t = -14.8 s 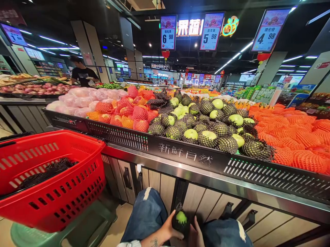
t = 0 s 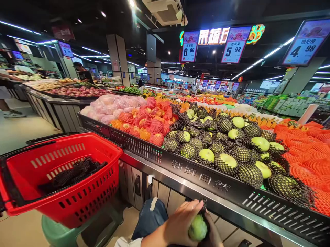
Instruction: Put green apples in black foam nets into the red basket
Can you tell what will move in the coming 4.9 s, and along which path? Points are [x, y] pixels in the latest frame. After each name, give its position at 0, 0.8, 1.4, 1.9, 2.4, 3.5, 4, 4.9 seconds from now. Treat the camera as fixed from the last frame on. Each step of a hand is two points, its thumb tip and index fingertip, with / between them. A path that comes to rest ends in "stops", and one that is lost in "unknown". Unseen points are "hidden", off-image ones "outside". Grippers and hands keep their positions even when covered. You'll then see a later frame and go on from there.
green apple: [197, 228] [120, 187] [122, 165] [181, 124] hidden hidden hidden hidden
black foam net sleeve: [202, 223] [122, 189] [122, 167] hidden hidden hidden hidden hidden
bunch of black foam nets: [181, 121] [178, 122] [200, 123] [212, 133] [213, 132] [220, 124] [218, 128] [222, 122]
green apple: hidden hidden hidden hidden hidden [191, 119] [203, 111] [208, 119]
left hand: [196, 246]/[202, 201] [108, 191]/[127, 173] [108, 165]/[124, 148] [179, 131]/[184, 119] [183, 127]/[188, 121] [192, 125]/[190, 116] [206, 105]/[203, 108] [214, 117]/[212, 118]
right hand: [204, 209]/[192, 206] [168, 130]/[175, 118] [202, 127]/[203, 126] [216, 140]/[215, 138] [216, 140]/[218, 140] [220, 126]/[224, 115] [221, 132]/[223, 116] unknown

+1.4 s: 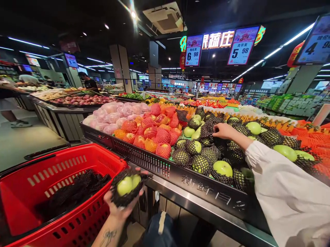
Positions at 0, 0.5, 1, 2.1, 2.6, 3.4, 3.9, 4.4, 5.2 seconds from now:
green apple: [126, 186] [189, 131] hidden hidden hidden hidden hidden hidden hidden
bunch of black foam nets: [209, 130] [224, 140] [227, 140] [232, 130] [231, 135] [235, 129] [238, 125] [238, 126] [224, 141]
green apple: hidden hidden hidden [199, 125] [213, 118] [221, 127] [227, 129] [223, 127] [225, 124]
left hand: [110, 189]/[128, 164] [187, 139]/[191, 126] [191, 135]/[195, 128] [201, 133]/[198, 123] [218, 111]/[214, 113] [228, 125]/[224, 125] [232, 130]/[230, 124] [229, 126]/[227, 124] [227, 119]/[230, 122]
right hand: [213, 134]/[214, 134] [231, 150]/[229, 147] [232, 150]/[233, 150] [235, 134]/[238, 121] [235, 140]/[236, 122] unknown

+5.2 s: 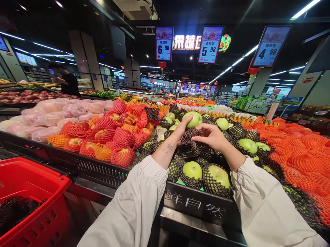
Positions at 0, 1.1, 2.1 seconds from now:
bunch of black foam nets: [192, 139] [203, 135] [206, 125]
green apple: [192, 120] [201, 134] [209, 123]
left hand: [193, 114]/[199, 118] [194, 127]/[203, 132] [198, 119]/[198, 120]
right hand: [193, 140]/[198, 135] [205, 119]/[206, 120] [205, 121]/[208, 118]

